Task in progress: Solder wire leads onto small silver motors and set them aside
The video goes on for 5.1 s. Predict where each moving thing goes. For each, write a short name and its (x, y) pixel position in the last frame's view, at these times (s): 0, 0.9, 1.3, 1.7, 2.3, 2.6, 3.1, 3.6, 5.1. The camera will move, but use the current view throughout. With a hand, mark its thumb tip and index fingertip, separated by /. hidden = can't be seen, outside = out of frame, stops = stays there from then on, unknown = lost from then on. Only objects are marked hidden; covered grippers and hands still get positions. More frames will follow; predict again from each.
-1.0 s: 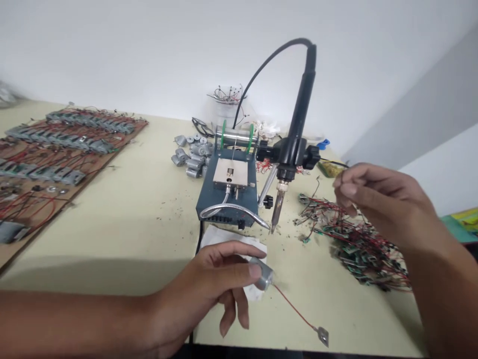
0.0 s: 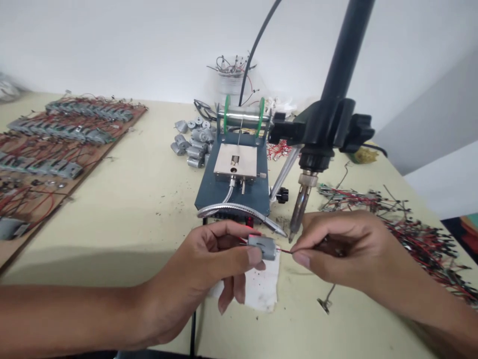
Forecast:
small silver motor with red lead: (262, 248) (261, 251) (263, 258) (264, 264) (264, 263) (263, 262) (258, 246) (263, 250) (263, 244)
red and black wire lead with small green circuit board: (330, 257) (323, 258) (331, 248) (336, 254) (336, 252) (342, 256) (330, 271) (327, 270) (321, 241)
left hand: (271, 247)/(262, 248) (268, 251)/(256, 250) (269, 254)/(256, 253) (273, 260)/(259, 255) (273, 261)/(258, 256) (273, 259)/(260, 259) (265, 248)/(254, 245) (270, 252)/(260, 248) (270, 244)/(256, 251)
right hand: (291, 263)/(297, 261) (294, 266)/(295, 264) (327, 226)/(313, 225) (322, 223)/(319, 243) (312, 212)/(327, 233) (324, 226)/(326, 244) (304, 276)/(307, 275) (299, 281)/(301, 277) (291, 244)/(302, 252)

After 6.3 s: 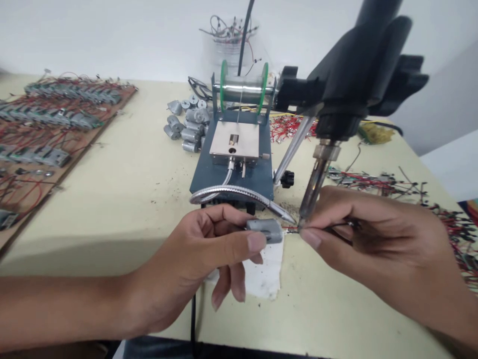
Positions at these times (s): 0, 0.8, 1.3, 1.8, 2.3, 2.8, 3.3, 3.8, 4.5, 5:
small silver motor with red lead: (265, 232) (272, 228) stops
red and black wire lead with small green circuit board: (332, 229) (350, 226) stops
left hand: (273, 232)/(251, 238) (278, 233)/(262, 237) (278, 226)/(266, 238) (277, 233)/(261, 244) (279, 228)/(277, 237) (276, 225)/(278, 234) (278, 229)/(277, 233) (280, 225)/(284, 234) (275, 231)/(280, 233) (275, 227)/(276, 234)
right hand: (298, 231)/(310, 242) (310, 228)/(325, 236) (310, 234)/(330, 241) (310, 234)/(327, 241) (310, 226)/(335, 242) (310, 225)/(330, 240) (311, 225)/(332, 241) (311, 224)/(326, 237) stops

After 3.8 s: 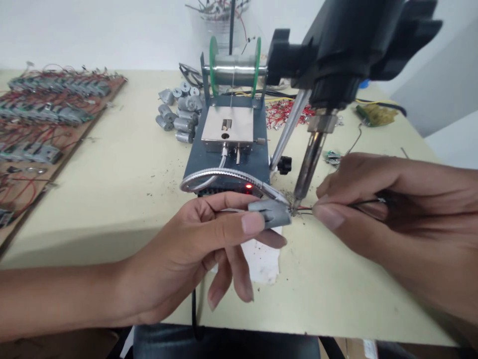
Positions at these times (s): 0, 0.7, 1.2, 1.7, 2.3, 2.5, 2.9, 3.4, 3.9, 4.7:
small silver motor with red lead: (270, 213) (267, 214) (267, 213) (269, 213) (267, 214) (268, 215) (268, 214) (267, 214) (266, 229) (269, 328)
red and black wire lead with small green circuit board: (353, 205) (352, 205) (349, 205) (351, 205) (347, 208) (347, 208) (348, 206) (347, 207) (346, 220) (355, 275)
left hand: (275, 208)/(280, 218) (270, 215)/(275, 218) (270, 210)/(272, 218) (274, 213)/(274, 218) (271, 213)/(268, 217) (272, 212)/(270, 219) (272, 212)/(269, 227) (270, 213)/(265, 223) (274, 230)/(247, 232) (287, 350)/(252, 326)
right hand: (307, 206)/(323, 219) (309, 207)/(327, 221) (308, 207)/(326, 219) (309, 205)/(329, 221) (311, 207)/(326, 222) (307, 205)/(326, 220) (314, 202)/(325, 223) (314, 201)/(324, 221) (309, 219)/(332, 236) (358, 265)/(355, 269)

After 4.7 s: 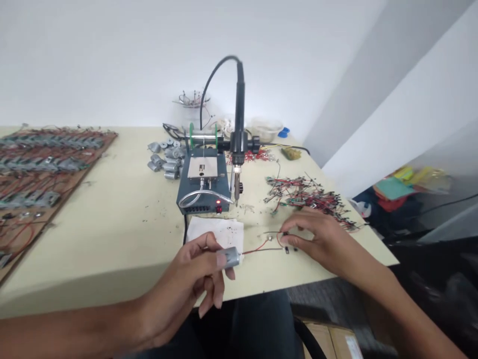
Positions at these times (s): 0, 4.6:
left hand: (235, 257)/(223, 265) outside
right hand: (281, 235)/(281, 238) outside

